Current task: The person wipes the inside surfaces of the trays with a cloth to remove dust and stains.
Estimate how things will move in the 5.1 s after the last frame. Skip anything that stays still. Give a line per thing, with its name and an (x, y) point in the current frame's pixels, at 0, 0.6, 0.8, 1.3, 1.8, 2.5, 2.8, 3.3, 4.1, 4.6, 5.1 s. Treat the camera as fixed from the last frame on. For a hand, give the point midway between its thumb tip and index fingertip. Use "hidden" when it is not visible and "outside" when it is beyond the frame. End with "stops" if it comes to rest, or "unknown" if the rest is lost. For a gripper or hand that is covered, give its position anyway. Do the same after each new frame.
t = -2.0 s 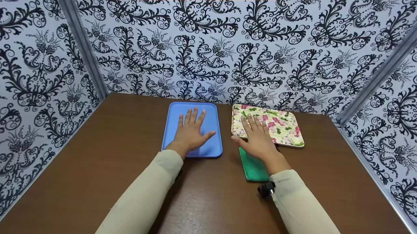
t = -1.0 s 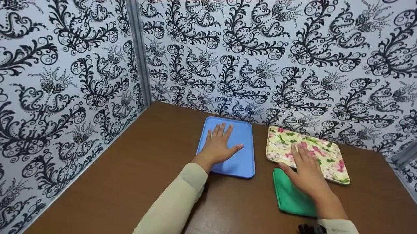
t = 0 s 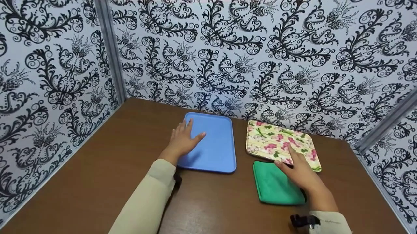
green cloth with black trim: (278, 183) (278, 183) (278, 183) (278, 183) (278, 183) (278, 183) (278, 183) (278, 182) (278, 180) (278, 175) (276, 168)
right hand: (284, 154) (289, 167) (291, 173) (292, 184) (292, 182) (291, 182) (291, 182) (288, 180) (285, 174) (285, 168) (286, 162)

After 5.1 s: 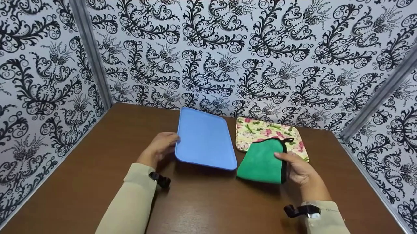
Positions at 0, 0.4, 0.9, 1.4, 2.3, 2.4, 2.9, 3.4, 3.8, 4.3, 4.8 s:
blue plastic tray: (205, 138) (208, 135) (210, 133) (216, 134) (221, 135) (222, 135) (223, 137) (226, 138) (227, 138) stops
green cloth with black trim: (265, 162) (268, 155) (275, 146) (267, 142) (245, 144) (245, 144) (240, 149) (235, 152) (231, 153) (228, 154) (227, 154)
left hand: (181, 141) (185, 139) (189, 139) (195, 139) (200, 140) (201, 140) (203, 141) (205, 142) (206, 142) stops
right hand: (274, 155) (279, 148) (287, 141) (272, 142) (252, 157) (251, 157) (246, 163) (240, 166) (236, 168) (230, 170) (228, 169)

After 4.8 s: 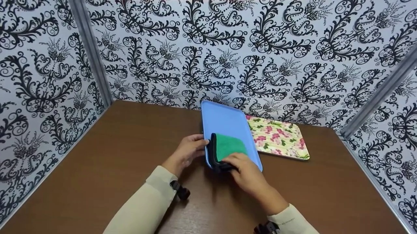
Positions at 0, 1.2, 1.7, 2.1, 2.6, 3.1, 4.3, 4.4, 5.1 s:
blue plastic tray: (230, 135) (232, 136) (234, 138) (235, 139) (236, 140) (238, 141) (239, 143) stops
green cloth with black trim: (227, 151) (228, 142) (228, 136) (229, 132) (229, 129) (231, 124) (234, 117) (235, 117) (238, 117)
left hand: (209, 141) (212, 143) (214, 143) (214, 144) (215, 145) (217, 147) stops
right hand: (228, 166) (226, 154) (226, 148) (227, 144) (224, 140) (225, 135) (228, 125) (228, 125) (232, 125)

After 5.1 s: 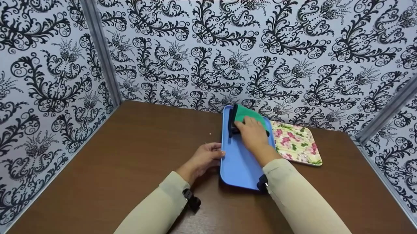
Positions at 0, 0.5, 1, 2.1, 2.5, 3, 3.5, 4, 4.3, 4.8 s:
green cloth with black trim: (248, 120) (255, 122) (253, 122) (244, 123) (240, 123) (240, 127) (248, 128) (253, 128) (253, 128) (245, 131)
right hand: (241, 128) (248, 129) (251, 132) (242, 134) (238, 135) (240, 139) (251, 138) (260, 138) (259, 139) (250, 143)

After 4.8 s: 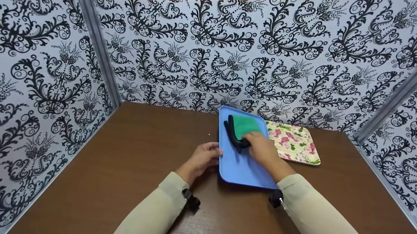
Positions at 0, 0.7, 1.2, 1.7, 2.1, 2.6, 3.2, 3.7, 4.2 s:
green cloth with black trim: (244, 131) (239, 137) (243, 137) (248, 136) (250, 136) (253, 134) (253, 136) (247, 139) (239, 142)
right hand: (249, 143) (247, 150) (250, 151) (254, 147) (255, 145) (261, 144) (261, 147) (256, 152) (249, 155)

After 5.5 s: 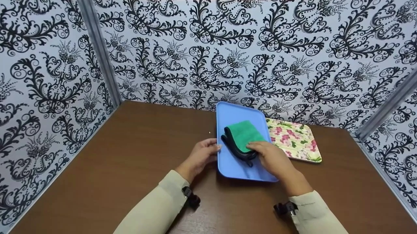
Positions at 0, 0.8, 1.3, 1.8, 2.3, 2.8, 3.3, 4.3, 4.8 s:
green cloth with black trim: (244, 139) (252, 137) (248, 139) (241, 142) (238, 144) (239, 148) (246, 145) (253, 140) (245, 146)
right hand: (254, 151) (261, 148) (254, 151) (247, 155) (242, 159) (246, 162) (253, 158) (259, 152) (250, 159)

